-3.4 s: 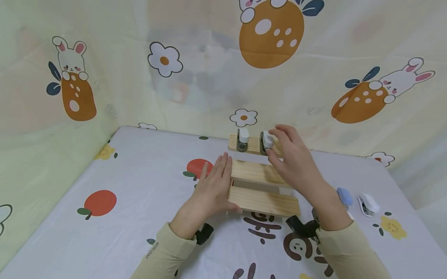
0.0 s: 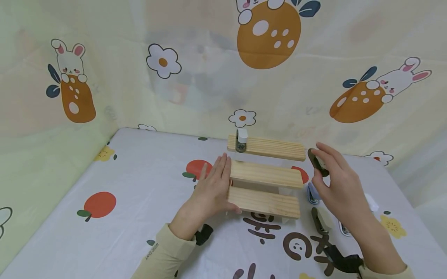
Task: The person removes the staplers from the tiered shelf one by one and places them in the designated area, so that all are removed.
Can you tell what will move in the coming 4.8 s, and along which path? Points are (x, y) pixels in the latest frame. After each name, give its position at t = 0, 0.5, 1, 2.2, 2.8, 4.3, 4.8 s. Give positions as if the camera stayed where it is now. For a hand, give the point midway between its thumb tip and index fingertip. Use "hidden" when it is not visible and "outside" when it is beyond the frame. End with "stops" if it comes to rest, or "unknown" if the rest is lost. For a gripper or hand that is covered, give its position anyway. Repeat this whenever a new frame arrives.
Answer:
olive green and white mini stapler: (318, 162) (338, 175) (360, 190) (379, 219) (377, 228) (372, 231) (372, 231)
right hand: (318, 161) (337, 172) (357, 184) (376, 212) (370, 221) (333, 179) (304, 161)

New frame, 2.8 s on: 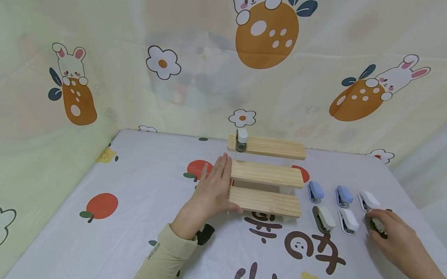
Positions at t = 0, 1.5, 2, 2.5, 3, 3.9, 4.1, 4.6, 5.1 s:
olive green and white mini stapler: (242, 140) (242, 140) (242, 140) (242, 140) (242, 140) (239, 142) (239, 142) (243, 140) (259, 141)
right hand: (371, 219) (333, 177) (304, 160) (279, 151) (257, 143) (242, 141) (242, 141) (247, 141) (262, 142)

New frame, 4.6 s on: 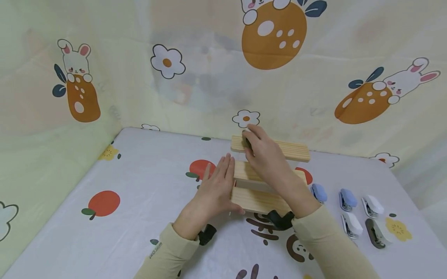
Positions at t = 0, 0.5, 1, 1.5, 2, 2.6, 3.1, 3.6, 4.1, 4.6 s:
olive green and white mini stapler: (247, 141) (264, 143) (280, 148) (302, 156) (321, 164) (352, 179) (377, 188) (393, 197) (402, 204) (402, 210)
right hand: (251, 142) (266, 143) (281, 148) (303, 156) (320, 166) (349, 179) (373, 186) (388, 195) (397, 200) (398, 206)

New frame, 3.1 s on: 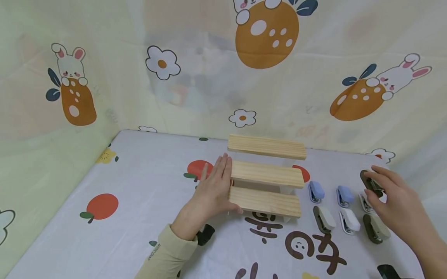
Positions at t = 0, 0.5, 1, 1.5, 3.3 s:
olive green and white mini stapler: (372, 184) (389, 193) (398, 199) (399, 205) (394, 208)
right hand: (368, 182) (384, 191) (393, 195) (395, 201) (390, 204)

